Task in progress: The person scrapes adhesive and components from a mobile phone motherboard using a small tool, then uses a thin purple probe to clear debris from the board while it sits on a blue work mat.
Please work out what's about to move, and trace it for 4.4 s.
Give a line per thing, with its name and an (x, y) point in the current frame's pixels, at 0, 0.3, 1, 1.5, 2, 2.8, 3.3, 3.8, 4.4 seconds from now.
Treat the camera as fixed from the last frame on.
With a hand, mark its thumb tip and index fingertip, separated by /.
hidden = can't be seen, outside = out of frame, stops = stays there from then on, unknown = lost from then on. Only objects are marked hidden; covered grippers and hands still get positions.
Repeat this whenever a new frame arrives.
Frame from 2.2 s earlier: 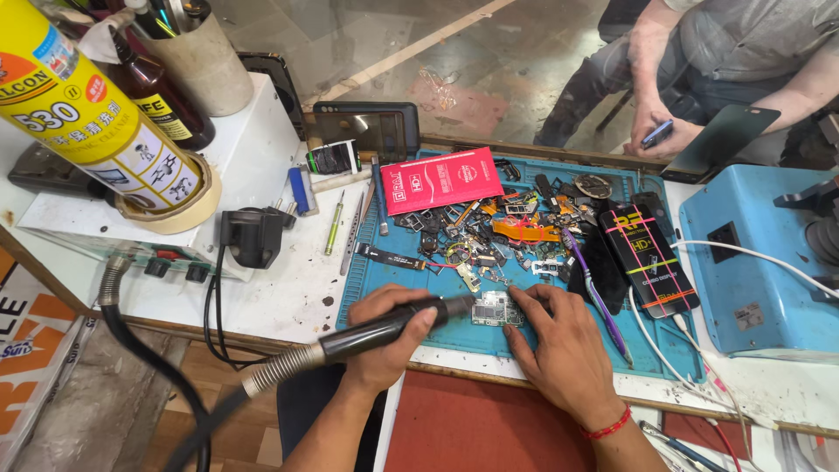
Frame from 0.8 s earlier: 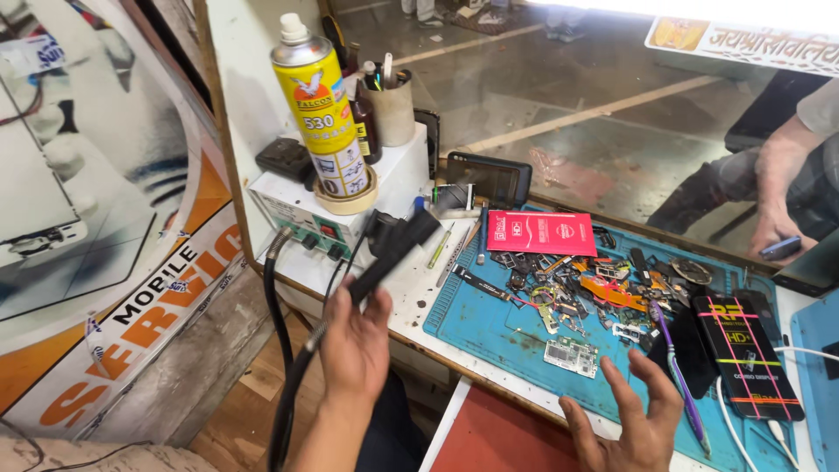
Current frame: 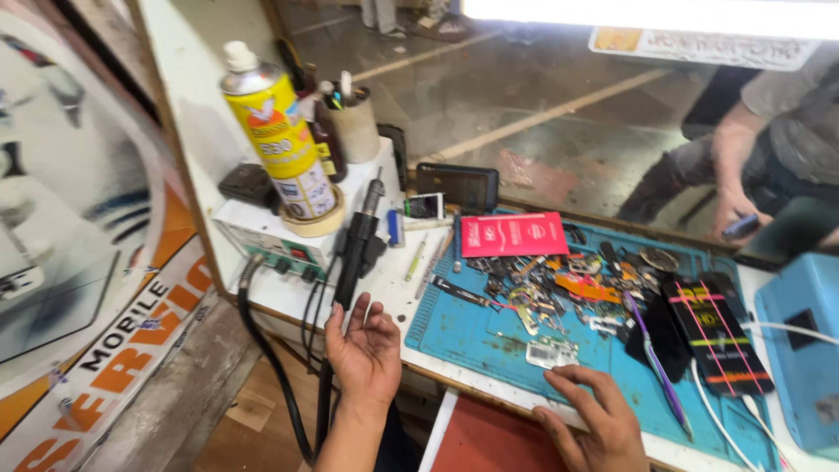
purple toothbrush: (655, 363) (655, 363) (655, 363) (626, 414) (582, 399) (572, 385) (605, 388) (607, 390) (601, 366)
phone motherboard: (552, 354) (552, 354) (552, 354) (566, 372) (557, 363) (567, 358) (569, 361) stops
left hand: (338, 307)/(364, 301) (427, 335)/(426, 330) (562, 399)/(555, 358) (568, 410)/(561, 367) (547, 394)/(538, 373) (554, 385)/(540, 361) (553, 390)/(542, 365) stops
right hand: (540, 409)/(550, 374) (634, 380)/(643, 361) outside/(733, 466) outside/(659, 440) (626, 463)/(609, 421) (610, 456)/(595, 407) (617, 436)/(603, 387) (627, 465)/(597, 404) (619, 450)/(601, 394)

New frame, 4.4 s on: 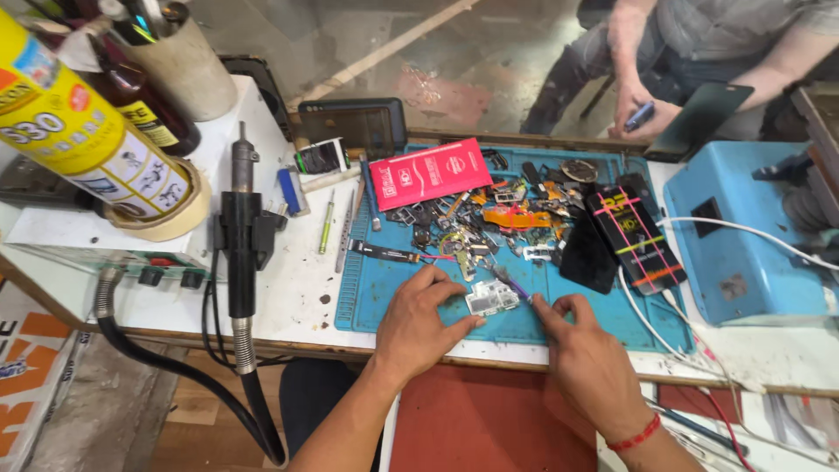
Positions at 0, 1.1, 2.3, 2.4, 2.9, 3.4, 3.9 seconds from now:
purple toothbrush: (524, 294) (535, 327) (530, 340) (528, 324) (513, 338) (513, 330) (527, 306)
left hand: (478, 324)/(461, 293) (481, 326)/(467, 302) (477, 334)/(470, 287) (478, 331)/(468, 292) (482, 348)/(478, 316) (480, 349)/(472, 322) (477, 352)/(469, 325)
right hand: (550, 356)/(527, 308) (549, 351)/(533, 309) (552, 359)/(528, 319) (542, 382)/(524, 336) (544, 372)/(524, 332) (546, 366)/(524, 318) (540, 351)/(525, 313)

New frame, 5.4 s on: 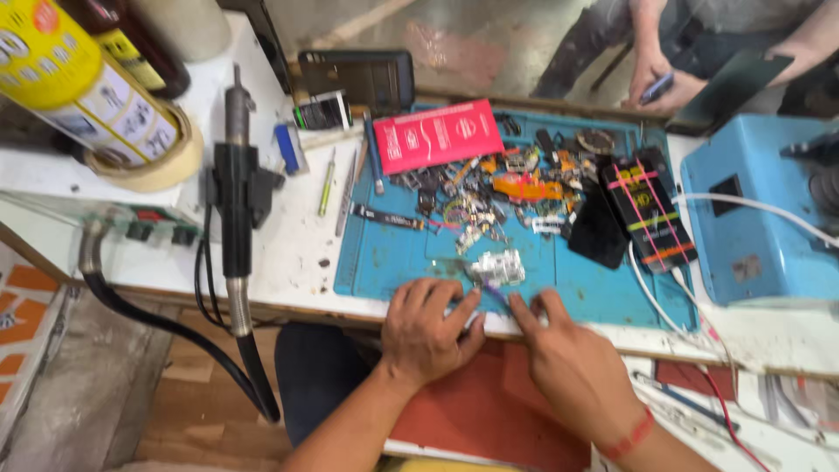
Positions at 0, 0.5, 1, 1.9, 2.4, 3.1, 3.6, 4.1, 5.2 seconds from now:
purple toothbrush: (505, 300) (532, 277) (532, 294) (531, 288) (521, 299) (509, 286) (529, 294) (508, 302) (536, 302)
right hand: (542, 336)/(512, 289) (547, 332)/(533, 291) (542, 342)/(529, 300) (542, 354)/(531, 303) (538, 335)/(522, 294) (543, 326)/(520, 283) (545, 338)/(524, 301) (547, 333)/(523, 290) (545, 347)/(532, 307)

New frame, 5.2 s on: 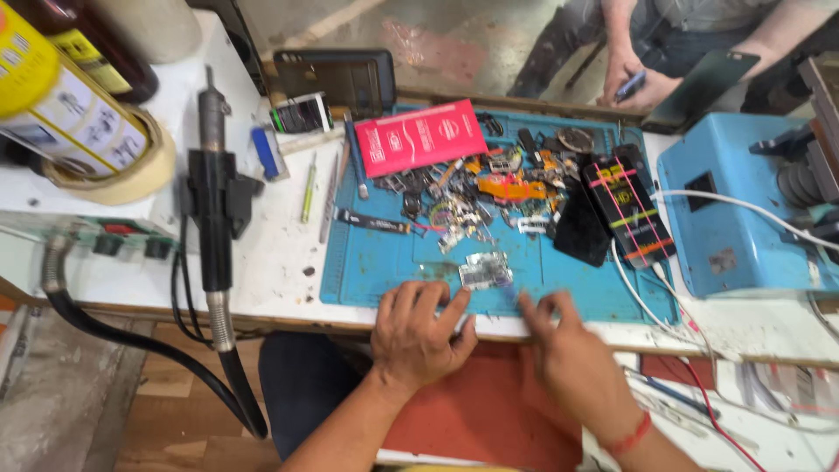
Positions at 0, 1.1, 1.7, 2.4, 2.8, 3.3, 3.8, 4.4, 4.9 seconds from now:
purple toothbrush: (522, 303) (521, 295) (518, 298) (509, 304) (492, 314) (502, 302) (519, 318) (509, 311) (518, 299)
left hand: (470, 320)/(466, 290) (471, 319)/(467, 292) (469, 315)/(462, 292) (471, 318)/(464, 294) (477, 315)/(465, 271) (483, 300)/(475, 257) (489, 297)/(476, 257) (487, 299)/(467, 267) (485, 292)/(455, 269)
right hand: (531, 348)/(518, 308) (536, 340)/(513, 297) (529, 337)/(512, 297) (530, 344)/(518, 293) (527, 349)/(508, 303) (541, 340)/(518, 284) (536, 357)/(521, 307) stops

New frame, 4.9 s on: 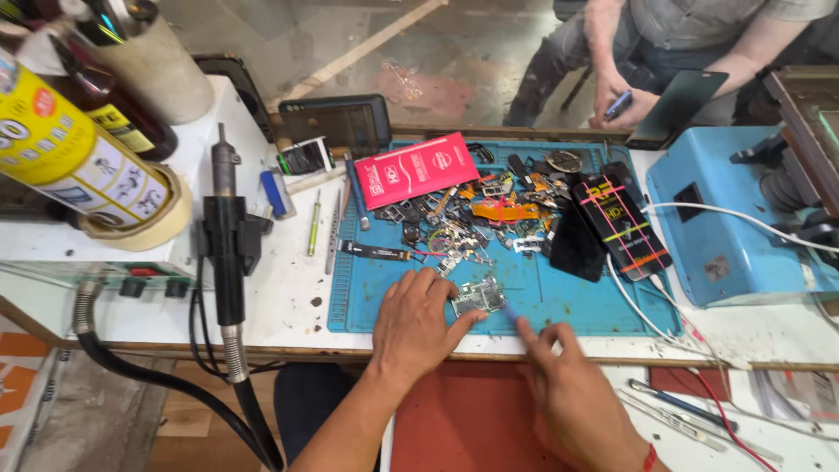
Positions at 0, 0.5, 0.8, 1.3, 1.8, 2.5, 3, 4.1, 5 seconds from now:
purple toothbrush: (515, 320) (482, 324) (507, 312) (515, 297) (504, 296) (488, 320) (494, 325) (492, 336) (511, 330)
left hand: (482, 316)/(452, 295) (461, 319)/(452, 291) (460, 316)/(449, 293) (463, 315)/(454, 290) (455, 323)/(450, 290) (458, 344)/(454, 322) (460, 338)/(454, 320) (460, 338)/(455, 320) (456, 334)/(455, 310)
right hand: (529, 369)/(516, 323) (527, 362)/(495, 309) (530, 341)/(509, 302) (532, 342)/(515, 301) (526, 361)/(501, 309) (507, 346)/(487, 310) (528, 350)/(502, 308) (528, 367)/(499, 319) (527, 363)/(511, 319)

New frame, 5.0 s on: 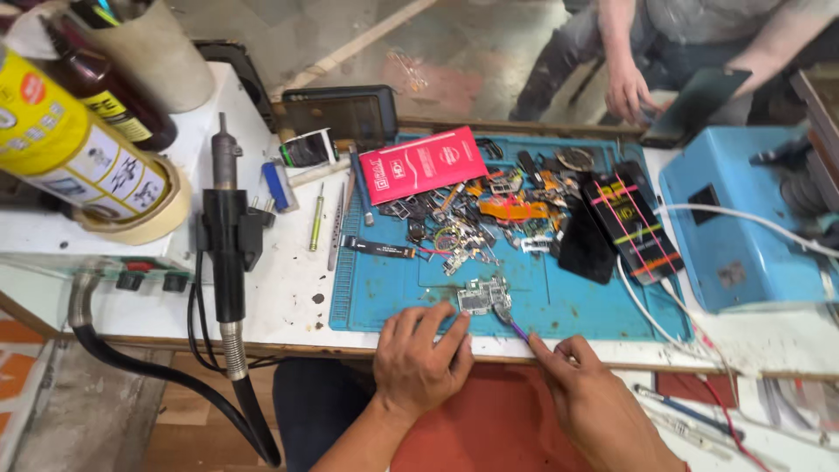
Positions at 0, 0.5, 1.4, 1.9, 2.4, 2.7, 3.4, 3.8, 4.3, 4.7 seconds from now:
purple toothbrush: (522, 334) (525, 298) (511, 310) (507, 299) (495, 291) (502, 314) (489, 316) (495, 333) (520, 332) (502, 335)
right hand: (537, 369)/(522, 323) (539, 353)/(520, 310) (526, 342)/(505, 301) (538, 354)/(510, 309) (528, 345)/(504, 306) (526, 365)/(498, 318) (528, 366)/(498, 321) (518, 359)/(498, 317) (539, 356)/(523, 314) (530, 367)/(509, 323)

